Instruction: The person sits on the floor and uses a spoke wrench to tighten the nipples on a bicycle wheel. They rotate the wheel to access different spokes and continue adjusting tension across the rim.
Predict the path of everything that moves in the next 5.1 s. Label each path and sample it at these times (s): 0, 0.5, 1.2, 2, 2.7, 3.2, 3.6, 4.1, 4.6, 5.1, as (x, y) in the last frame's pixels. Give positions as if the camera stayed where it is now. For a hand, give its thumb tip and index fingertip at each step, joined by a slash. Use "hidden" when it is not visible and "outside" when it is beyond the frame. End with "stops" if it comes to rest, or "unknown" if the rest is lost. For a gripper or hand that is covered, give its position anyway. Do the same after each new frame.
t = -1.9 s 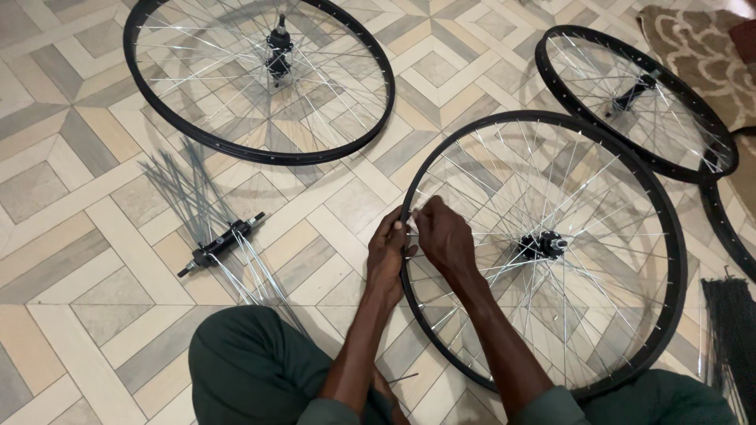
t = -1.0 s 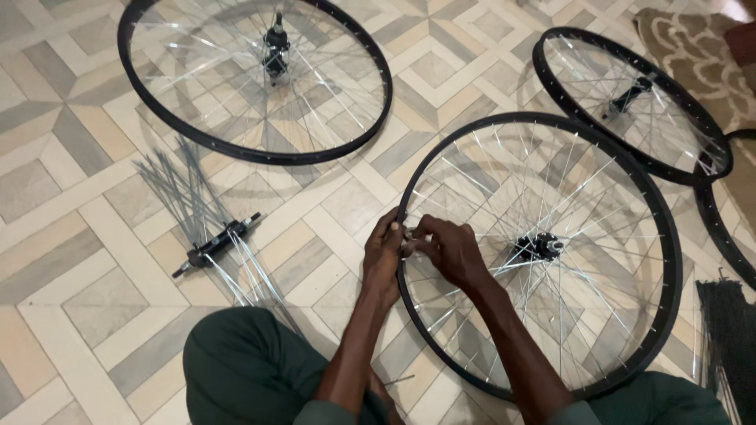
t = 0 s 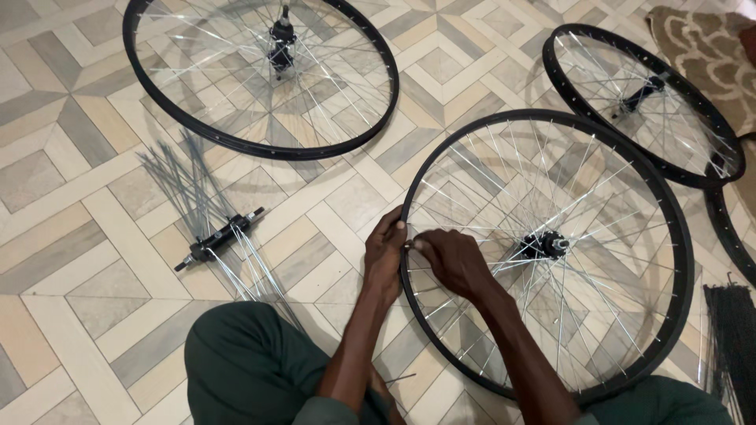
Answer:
round silver spoke wrench: (413, 244) (415, 241) (428, 191) (426, 215) (415, 213) (416, 214) (421, 217) (413, 232) stops
right hand: (415, 243)/(417, 240) (410, 245)/(414, 224) (418, 195)/(435, 180) (413, 223)/(429, 204) (413, 217)/(420, 221) (422, 197)/(426, 210) (410, 216)/(422, 210) (415, 221)/(418, 225) (411, 236)/(420, 230) (407, 237)/(418, 223)

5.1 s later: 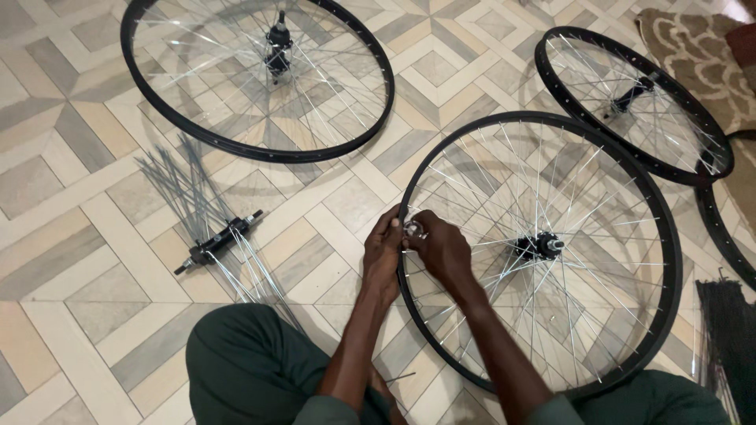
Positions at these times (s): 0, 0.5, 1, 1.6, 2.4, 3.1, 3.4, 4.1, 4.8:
round silver spoke wrench: (415, 229) (412, 227) (427, 249) (414, 239) (418, 206) (415, 208) (417, 207) (409, 221) (414, 226)
left hand: (399, 219)/(405, 208) (402, 221)/(405, 210) (403, 220)/(406, 208) (404, 217)/(405, 207) (398, 220)/(401, 211) (397, 222)/(399, 224) (399, 223)/(399, 224) stops
right hand: (406, 237)/(417, 223) (412, 234)/(419, 232) (429, 257)/(427, 240) (421, 237)/(420, 228) (407, 216)/(420, 201) (416, 193)/(425, 205) (410, 218)/(419, 210) (412, 216)/(419, 221) (402, 239)/(419, 229)

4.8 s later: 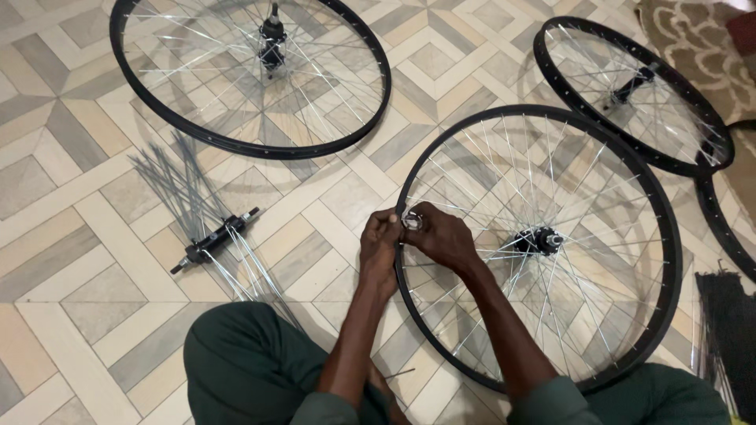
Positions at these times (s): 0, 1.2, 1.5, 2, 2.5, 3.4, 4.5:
round silver spoke wrench: (412, 221) (411, 243) (408, 239) (405, 241) (413, 238) (412, 218) (413, 236)
right hand: (400, 234)/(417, 224) (407, 242)/(423, 236) (402, 247)/(408, 227) (407, 229)/(417, 240) (408, 241)/(417, 238) (411, 213)/(419, 217) (409, 245)/(422, 221)

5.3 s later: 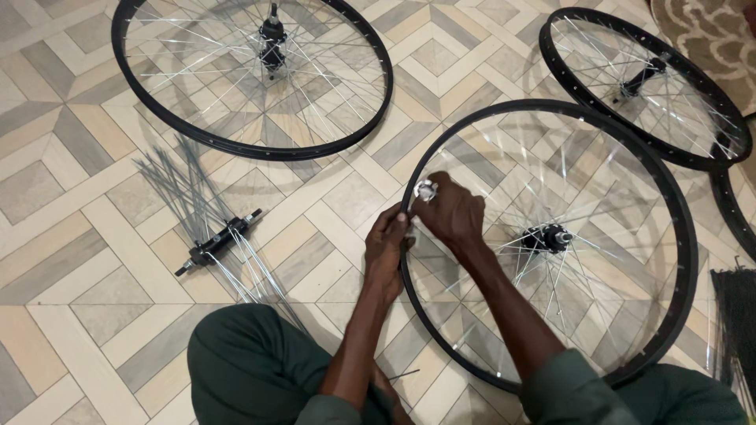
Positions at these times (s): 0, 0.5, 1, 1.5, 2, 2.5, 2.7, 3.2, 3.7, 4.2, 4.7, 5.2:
round silver spoke wrench: (425, 190) (429, 195) (415, 203) (421, 211) (417, 210) (415, 227) (414, 230) (428, 197) (422, 215) (419, 208) stops
right hand: (420, 202)/(432, 185) (418, 201)/(431, 177) (415, 199)/(420, 208) (416, 215)/(421, 202) (412, 220)/(424, 213) (414, 220)/(419, 227) (409, 224)/(417, 229) (429, 183)/(434, 196) (416, 213)/(423, 213) (414, 221)/(425, 206) (411, 217)/(422, 209) (418, 209)/(431, 208)

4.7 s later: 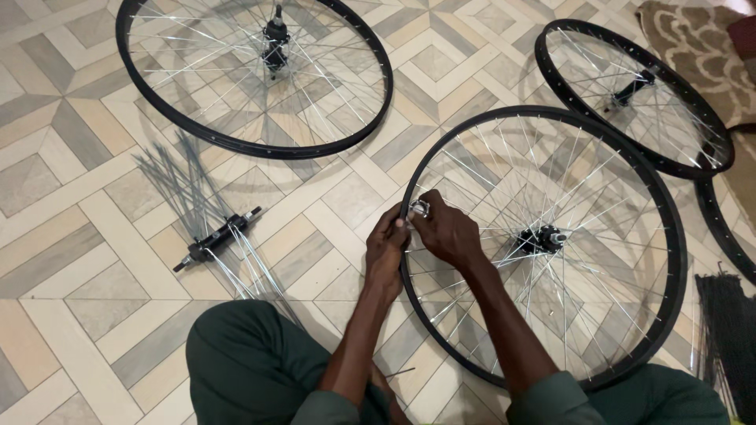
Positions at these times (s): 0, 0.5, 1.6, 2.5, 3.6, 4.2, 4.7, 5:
round silver spoke wrench: (421, 208) (423, 209) (415, 228) (434, 200) (425, 212) (418, 238) (418, 210) (414, 213)
right hand: (410, 218)/(421, 210) (417, 210)/(429, 209) (413, 227)/(424, 223) (427, 207)/(437, 193) (421, 217)/(432, 212) (410, 248)/(423, 239) (412, 207)/(419, 209) (411, 218)/(422, 214)

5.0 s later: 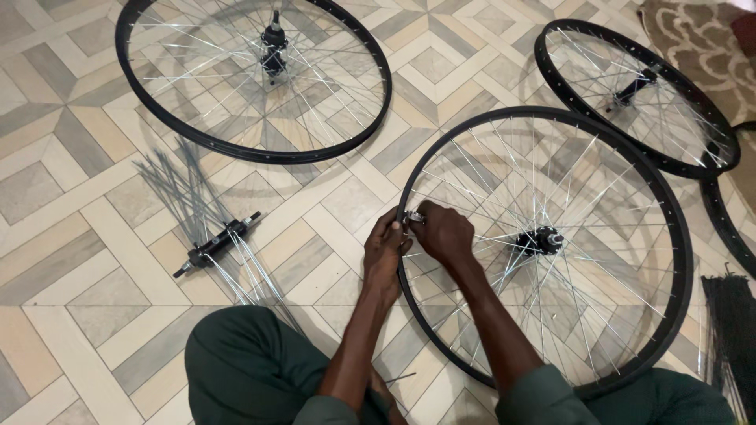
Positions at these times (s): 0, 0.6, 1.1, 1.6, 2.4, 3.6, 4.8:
round silver spoke wrench: (413, 217) (414, 217) (413, 213) (420, 218) (410, 233) (412, 237) (412, 221)
right hand: (411, 222)/(422, 218) (410, 221)/(420, 212) (412, 216)/(421, 206) (417, 227)/(421, 212) (409, 238)/(418, 230) (407, 245)/(416, 238) (416, 222)/(420, 218)

